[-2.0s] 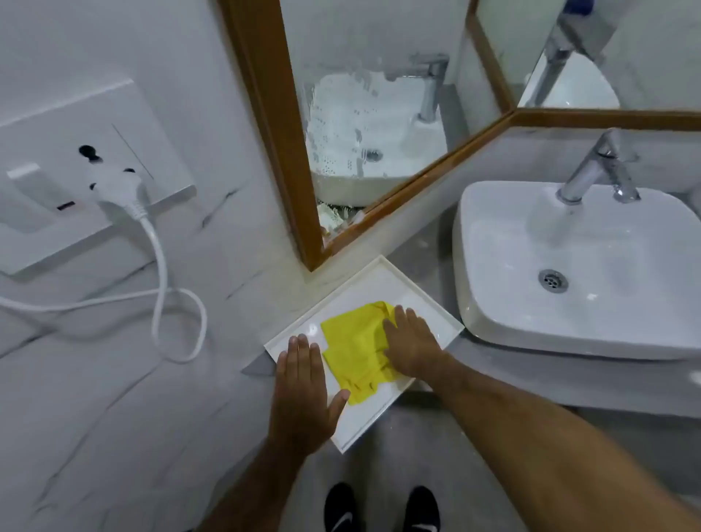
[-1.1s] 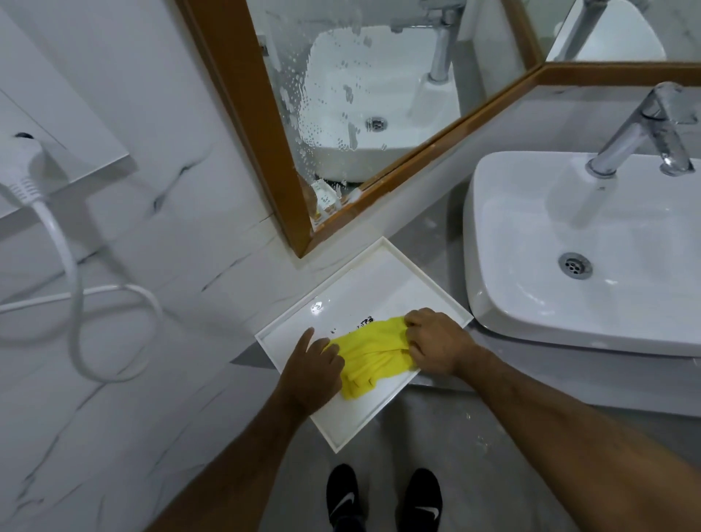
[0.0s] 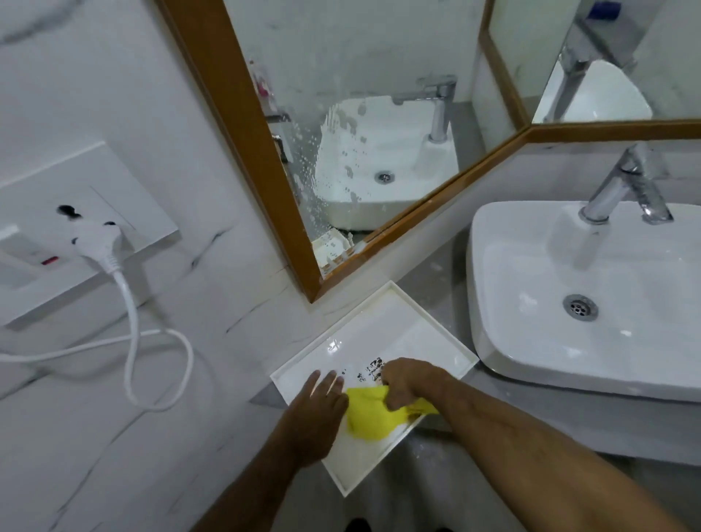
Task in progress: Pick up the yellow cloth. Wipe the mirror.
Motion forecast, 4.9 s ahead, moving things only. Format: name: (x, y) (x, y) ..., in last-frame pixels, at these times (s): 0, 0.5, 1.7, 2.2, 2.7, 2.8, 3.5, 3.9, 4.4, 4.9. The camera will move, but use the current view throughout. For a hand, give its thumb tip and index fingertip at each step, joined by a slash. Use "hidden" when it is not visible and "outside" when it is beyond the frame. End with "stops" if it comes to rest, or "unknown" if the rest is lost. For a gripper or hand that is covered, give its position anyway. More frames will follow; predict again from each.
yellow cloth: (378, 411) (423, 236) hidden hidden hidden hidden hidden hidden outside outside
left hand: (323, 428)/(327, 413) (283, 217)/(300, 175) unknown
right hand: (391, 403)/(393, 393) (434, 217)/(417, 207) unknown

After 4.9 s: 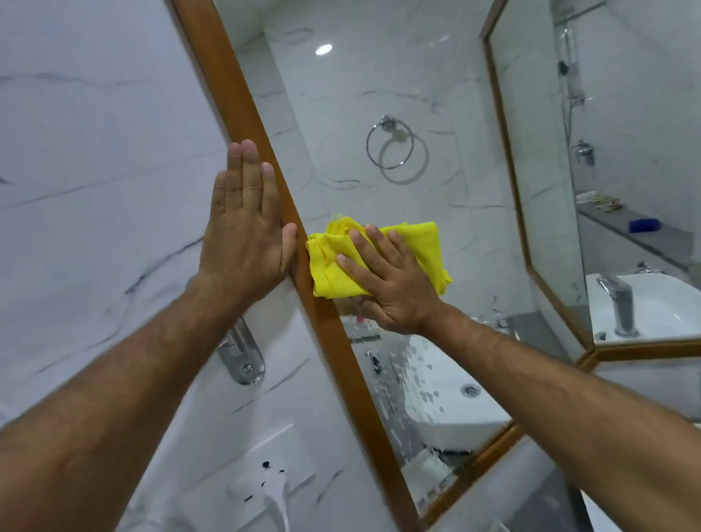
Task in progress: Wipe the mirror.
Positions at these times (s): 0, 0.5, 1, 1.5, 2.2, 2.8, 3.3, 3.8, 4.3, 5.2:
yellow cloth: (377, 261) (394, 309) (393, 322) (411, 377) (433, 451) outside (471, 453) (486, 482) outside (397, 298)
left hand: (293, 223)/(263, 155) (326, 291)/(300, 240) (339, 331)/(315, 288) (344, 348)/(322, 303) (358, 385)/(330, 355) (392, 500)/(367, 449) (372, 428)/(349, 369) (359, 420)/(346, 363) (370, 415)/(350, 361) (321, 302)/(286, 234)
right hand: (351, 289)/(342, 247) (370, 335)/(355, 299) (374, 351)/(355, 319) (392, 396)/(371, 370) (425, 470)/(402, 449) outside/(439, 526) (471, 431)/(474, 407) (472, 463)/(467, 453) (446, 515)/(438, 500) (396, 274)/(366, 272)

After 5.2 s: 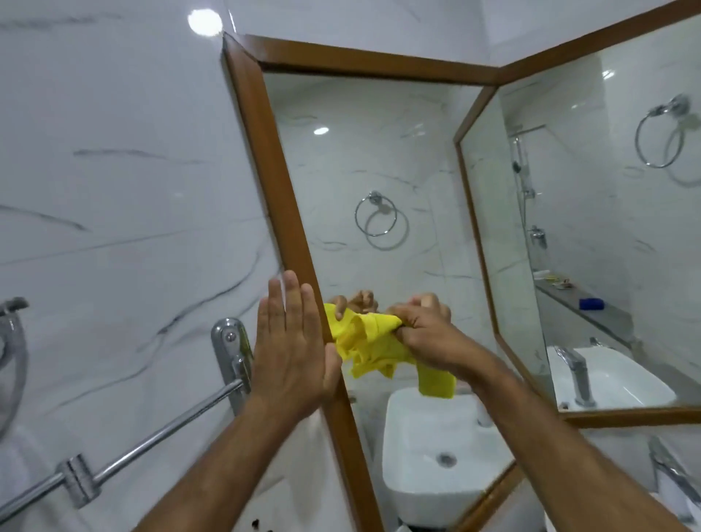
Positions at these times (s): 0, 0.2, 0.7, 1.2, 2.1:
yellow cloth: (396, 351) (391, 256) (340, 126) (334, 198) (417, 505)
left hand: (330, 351)/(305, 290) (290, 238)/(264, 175) (282, 192)/(264, 123) (287, 216)/(256, 164) (355, 452)/(324, 402)
right hand: (396, 330)/(371, 327) (384, 233)/(365, 222) (355, 103)/(349, 82) (311, 212)/(316, 172) (404, 503)/(386, 491)

